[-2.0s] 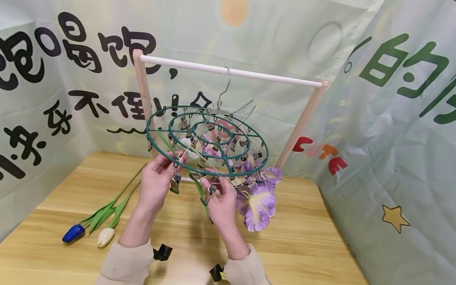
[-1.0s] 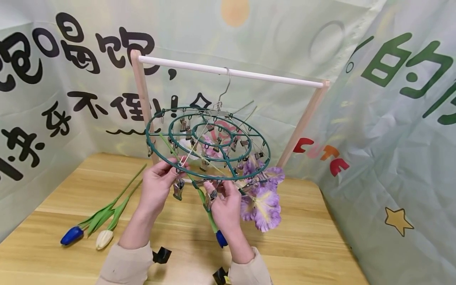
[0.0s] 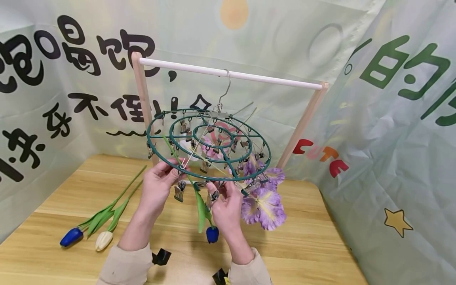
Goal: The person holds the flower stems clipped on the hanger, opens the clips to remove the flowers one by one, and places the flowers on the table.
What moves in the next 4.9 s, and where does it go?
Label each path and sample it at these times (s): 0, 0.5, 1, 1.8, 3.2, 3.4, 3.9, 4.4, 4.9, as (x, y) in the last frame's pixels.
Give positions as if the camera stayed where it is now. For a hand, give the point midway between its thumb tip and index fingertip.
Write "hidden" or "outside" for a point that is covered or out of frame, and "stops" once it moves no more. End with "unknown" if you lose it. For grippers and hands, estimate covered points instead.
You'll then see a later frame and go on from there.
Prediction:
blue tulip: (201, 204) (200, 209) (200, 215) (185, 227) (127, 213) (126, 212) (128, 211) stops
left hand: (184, 167) (185, 168) (186, 175) (168, 182) (147, 166) (148, 169) (150, 176) (150, 180) (150, 183)

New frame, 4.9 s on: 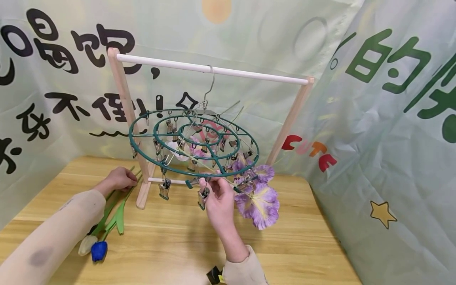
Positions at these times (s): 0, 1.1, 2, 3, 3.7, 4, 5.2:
purple iris flower: (259, 205) (259, 205) (259, 205) (259, 205) (231, 223) (227, 228) (230, 225)
left hand: (137, 185) (129, 164) (165, 189) (205, 195) (198, 190) stops
right hand: (204, 182) (200, 189) (218, 212) (232, 187) (229, 192) (229, 193) (231, 197)

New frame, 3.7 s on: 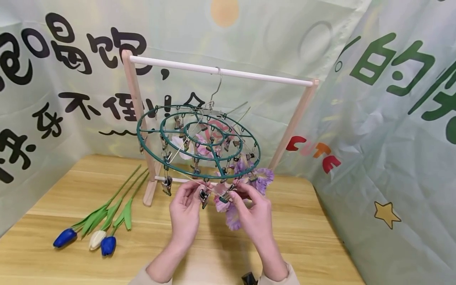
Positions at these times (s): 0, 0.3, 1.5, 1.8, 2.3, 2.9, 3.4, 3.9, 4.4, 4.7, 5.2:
purple iris flower: (238, 218) (235, 222) (237, 219) (235, 221) (235, 227) (223, 244) (187, 258) (153, 257) (140, 248) stops
left hand: (205, 187) (205, 186) (205, 186) (204, 187) (201, 189) (190, 190) (180, 188) (174, 191) (167, 196) (164, 197) (163, 195)

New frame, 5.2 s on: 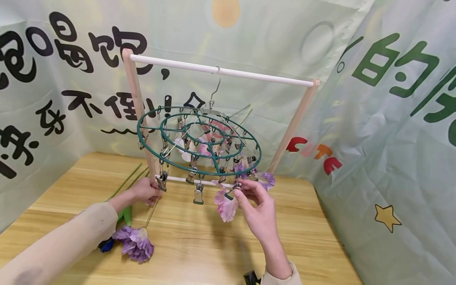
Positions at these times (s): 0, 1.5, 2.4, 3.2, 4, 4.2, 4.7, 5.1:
pink iris flower: (226, 206) (226, 206) (226, 206) (247, 217) (243, 216) (241, 216) stops
right hand: (241, 188) (251, 183) (263, 175) (262, 178) (261, 179) (261, 182) (259, 188) (261, 190)

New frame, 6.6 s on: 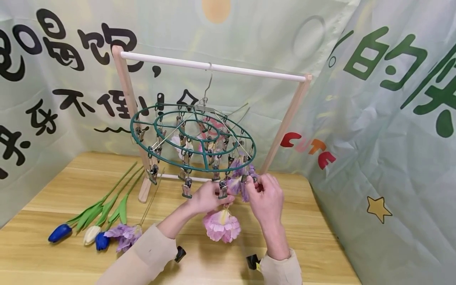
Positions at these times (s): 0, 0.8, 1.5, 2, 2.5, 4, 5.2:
pink iris flower: (222, 225) (198, 235) (171, 228) (160, 224) (160, 225) (149, 209) (149, 209)
purple iris flower: (241, 181) (241, 181) (241, 181) (241, 181) (241, 181) (241, 181) (226, 203)
left hand: (232, 203) (212, 209) (184, 203) (169, 201) (170, 204) (193, 179) (230, 175)
right hand: (257, 185) (256, 186) (252, 190) (240, 196) (227, 204) (247, 185) (246, 174)

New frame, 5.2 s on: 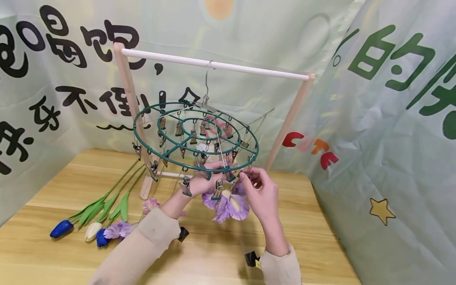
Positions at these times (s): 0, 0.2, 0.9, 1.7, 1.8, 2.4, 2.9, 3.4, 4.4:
purple iris flower: (227, 203) (228, 203) (232, 202) (232, 202) (232, 202) (234, 203) (233, 202) (230, 205) (214, 222)
left hand: (232, 174) (234, 175) (239, 179) (238, 180) (238, 180) (240, 179) (241, 179) (236, 181) (226, 198)
right hand: (247, 174) (249, 173) (255, 174) (257, 183) (257, 183) (257, 183) (260, 183) stops

